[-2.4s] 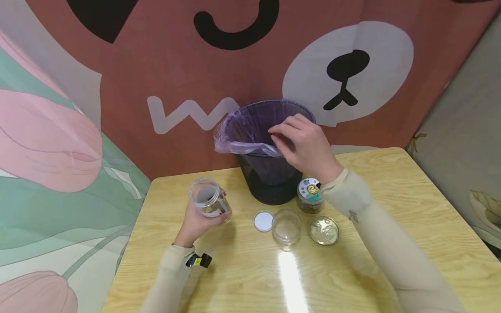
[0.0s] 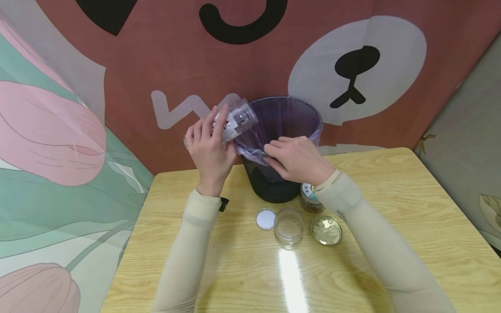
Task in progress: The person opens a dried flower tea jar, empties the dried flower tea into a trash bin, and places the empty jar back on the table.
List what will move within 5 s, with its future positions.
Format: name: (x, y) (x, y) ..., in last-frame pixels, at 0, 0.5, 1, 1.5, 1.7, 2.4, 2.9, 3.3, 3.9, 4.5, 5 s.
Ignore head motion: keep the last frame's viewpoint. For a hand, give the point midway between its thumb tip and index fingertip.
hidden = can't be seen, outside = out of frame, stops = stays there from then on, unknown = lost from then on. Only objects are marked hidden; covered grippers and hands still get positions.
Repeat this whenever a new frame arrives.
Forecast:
tall clear jar with floral label: (224, 128) (220, 131) (218, 128) (221, 127) (222, 127) (225, 126) (228, 125) (231, 125) stops
left hand: (227, 120) (225, 123) (227, 120) (231, 119) (232, 118) (236, 118) (241, 120) (244, 120) (248, 122) stops

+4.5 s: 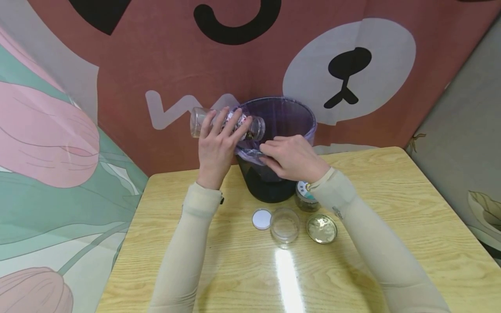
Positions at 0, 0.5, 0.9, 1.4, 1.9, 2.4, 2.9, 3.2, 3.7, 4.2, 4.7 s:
left hand: (242, 121) (244, 122) (245, 122) (246, 123) (247, 124) (248, 125) (250, 128) (250, 127) (250, 128) (247, 122) (244, 120)

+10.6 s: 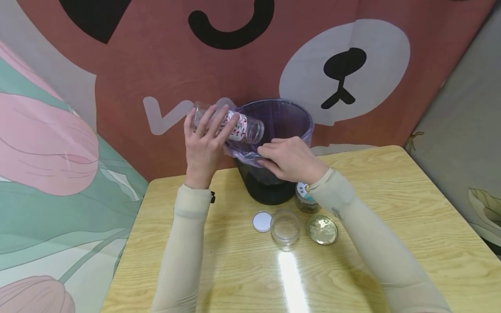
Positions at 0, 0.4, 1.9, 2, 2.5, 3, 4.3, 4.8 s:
tall clear jar with floral label: (229, 124) (224, 123) (204, 124) (205, 126) (205, 137) (216, 156) (227, 191) (232, 196)
left hand: (231, 121) (225, 119) (209, 129) (208, 131) (210, 144) (220, 161) (233, 195) (238, 199)
right hand: (266, 161) (266, 161) (264, 160) (262, 160) (257, 156) (235, 153) (227, 186) (235, 194)

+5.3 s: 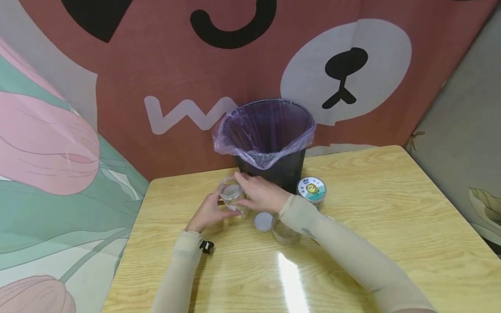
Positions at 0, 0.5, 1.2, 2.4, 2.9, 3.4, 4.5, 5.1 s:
short jar with white and teal cartoon lid: (311, 194) (311, 194) (311, 194) (311, 194) (311, 194) (309, 193) (309, 189) (286, 203)
left hand: (239, 199) (239, 199) (239, 200) (265, 203) (307, 192) (311, 194) (305, 191) (296, 204)
right hand: (237, 194) (238, 194) (236, 192) (265, 190) (305, 177) (311, 188) (311, 189) (288, 202)

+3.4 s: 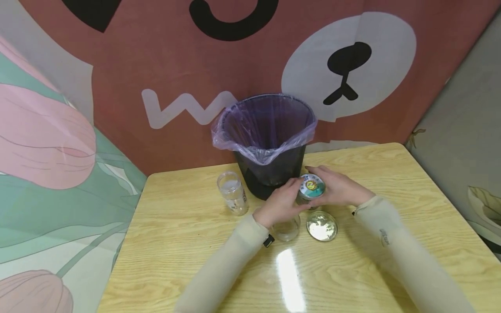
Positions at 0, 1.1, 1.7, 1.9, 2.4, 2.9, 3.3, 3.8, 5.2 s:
short jar with white and teal cartoon lid: (310, 191) (311, 188) (289, 201) (282, 204) (277, 205) stops
left hand: (310, 191) (305, 189) (296, 202) (288, 204) (284, 206) (285, 210) stops
right hand: (310, 185) (310, 186) (288, 199) (281, 202) (273, 203) (267, 206) (269, 208) (269, 208) (276, 207)

